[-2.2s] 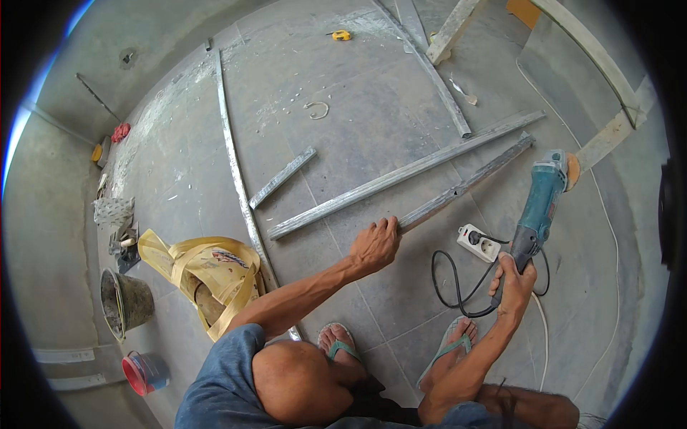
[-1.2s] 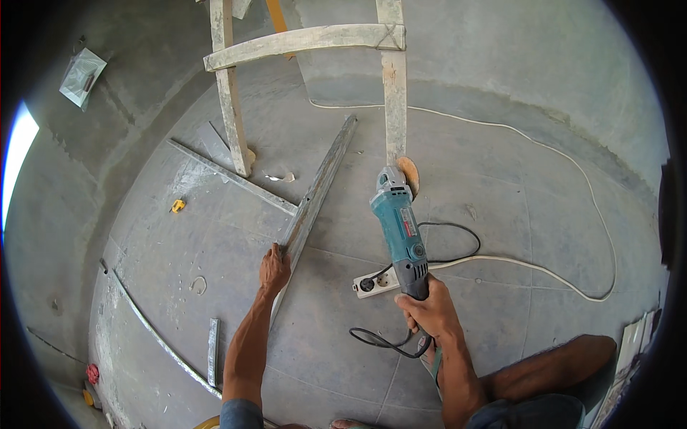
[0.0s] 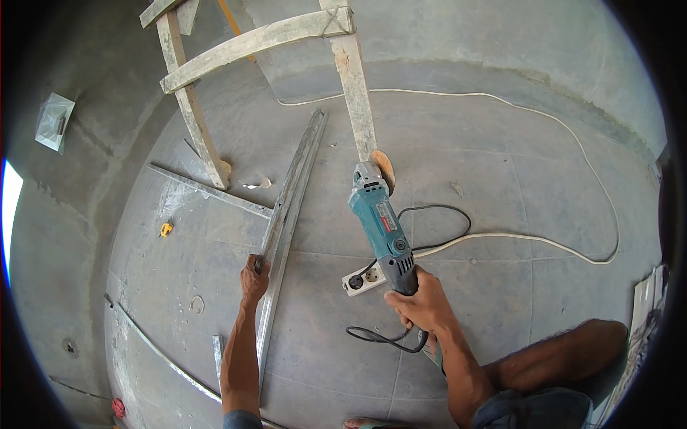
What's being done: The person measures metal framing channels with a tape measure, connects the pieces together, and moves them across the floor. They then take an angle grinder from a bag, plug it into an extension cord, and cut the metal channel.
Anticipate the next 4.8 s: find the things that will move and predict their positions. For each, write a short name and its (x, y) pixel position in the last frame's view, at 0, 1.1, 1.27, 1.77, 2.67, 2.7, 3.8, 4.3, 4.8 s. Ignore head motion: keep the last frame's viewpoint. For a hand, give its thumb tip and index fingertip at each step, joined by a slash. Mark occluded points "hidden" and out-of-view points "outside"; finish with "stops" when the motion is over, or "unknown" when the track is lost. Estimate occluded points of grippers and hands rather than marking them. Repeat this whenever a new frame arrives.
teal angle grinder: (380, 223) (383, 225) (381, 225) (380, 228) (288, 308) (287, 312) (281, 338) (280, 326) (279, 324)
shorter weathered metal channel: (286, 195) (291, 193) (290, 193) (289, 199) (280, 214) stops
long galvanized metal channel: (280, 249) (280, 249) (280, 249) (280, 249) (280, 249) (280, 249) (274, 280) (280, 277) (279, 276)
left hand: (268, 263)/(260, 261) (273, 265)/(262, 260) (275, 267)/(264, 261) (279, 276)/(263, 266) (274, 347)/(251, 345) (274, 350)/(250, 348) (274, 418)/(258, 411) (272, 367)/(253, 359) (265, 368)/(257, 361)
right hand: (389, 296)/(400, 286) (391, 294)/(403, 288) (389, 294)/(401, 289) (391, 296)/(402, 288) (336, 344)/(346, 329) (334, 348)/(344, 334) (337, 353)/(339, 340) (329, 347)/(336, 336) (326, 346)/(334, 336)

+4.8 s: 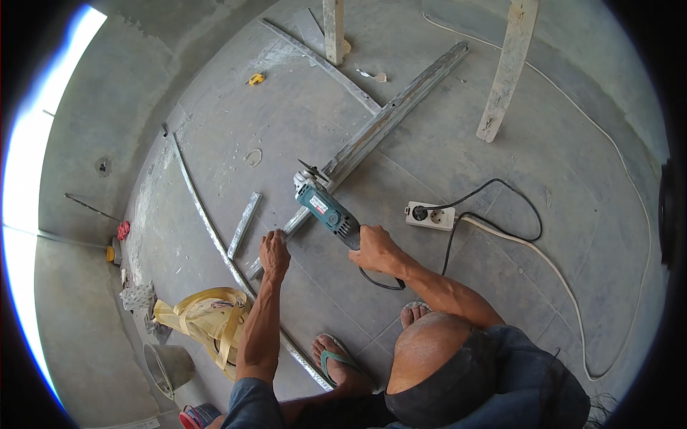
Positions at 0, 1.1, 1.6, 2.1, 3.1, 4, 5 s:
teal angle grinder: (325, 208) (328, 207) (315, 198) (394, 118) (334, 195) (324, 201) (329, 203)
shorter weathered metal channel: (389, 109) (389, 109) (389, 109) (374, 123) (426, 130) stops
left hand: (283, 243)/(280, 233) (280, 242)/(280, 233) (292, 226)/(277, 218) (341, 177)/(328, 164) (303, 227)/(294, 220) stops
right hand: (354, 253)/(366, 248) (355, 251)/(367, 249) (353, 248)/(363, 231) (411, 198)/(425, 178) (358, 242)/(372, 237) (352, 244)/(366, 245) (355, 247)/(371, 251)

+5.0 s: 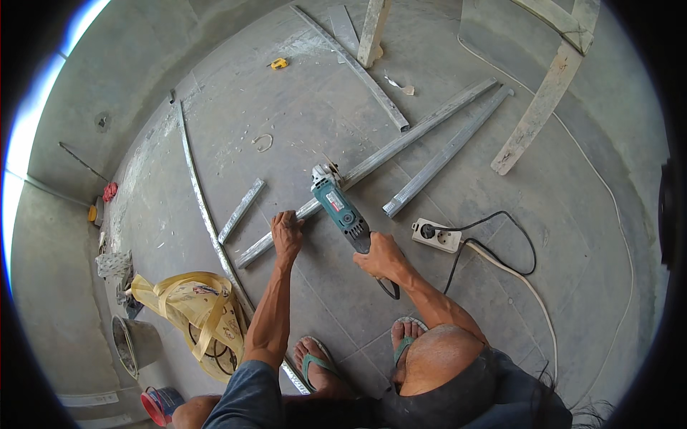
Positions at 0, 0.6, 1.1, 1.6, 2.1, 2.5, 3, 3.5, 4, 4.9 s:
left hand: (300, 221)/(294, 214) (297, 218)/(293, 212) (300, 222)/(295, 207) (294, 219)/(293, 204) (293, 217)/(292, 203) (291, 215)/(288, 200) (296, 220)/(293, 202) (290, 216)/(292, 204) stops
right hand: (358, 254)/(373, 261) (360, 256)/(374, 262) (358, 254)/(372, 256) (355, 252)/(368, 253) (354, 253)/(367, 257) (353, 253)/(366, 259) (352, 252)/(364, 252) (350, 249)/(361, 247) (345, 250)/(358, 253) (346, 250)/(359, 255)

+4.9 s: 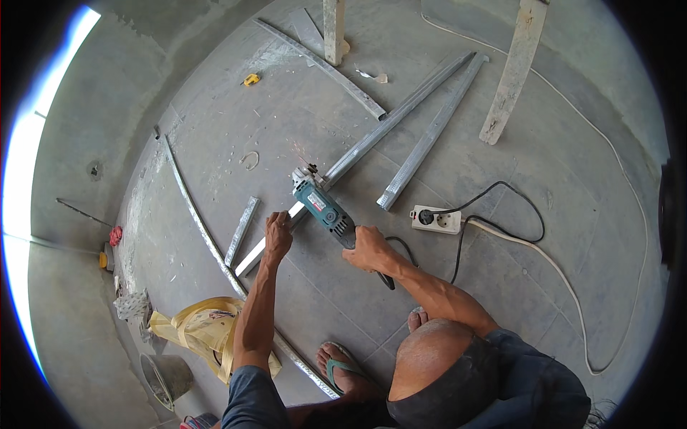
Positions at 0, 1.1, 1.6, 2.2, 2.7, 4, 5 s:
teal angle grinder: (322, 206) (319, 206) (318, 204) (320, 205) (319, 206) (331, 174) (315, 216)
long galvanized metal channel: (353, 156) (347, 160) (347, 158) (347, 159) (346, 157) (319, 196) (352, 174)
left hand: (287, 223)/(288, 215) (291, 221)/(287, 209) (289, 221)/(287, 206) (287, 218)/(289, 206) (286, 217)/(288, 206) (290, 225)/(283, 212) (305, 236)/(295, 233)
right hand: (348, 251)/(361, 254) (345, 250)/(360, 254) (346, 249)/(359, 250) (346, 250)/(360, 253) (345, 252)/(359, 254) (364, 240)/(379, 227) (348, 262)/(361, 255)

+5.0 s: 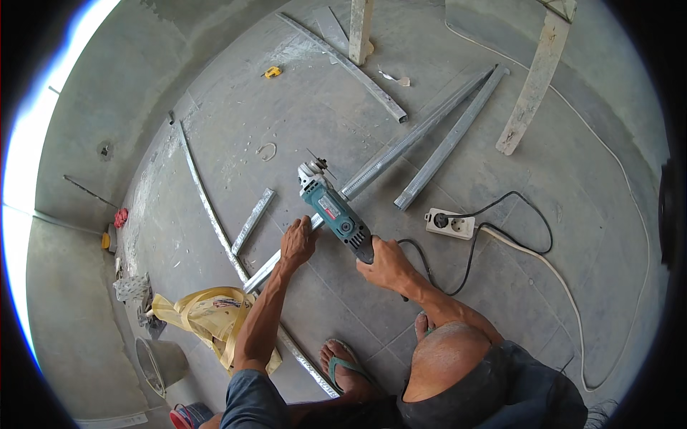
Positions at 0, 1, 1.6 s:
left hand: (318, 231)/(308, 227) (314, 227)/(304, 224) (304, 233)/(296, 225)
right hand: (362, 259)/(374, 253) (366, 269)/(377, 261) (372, 265)/(388, 229)

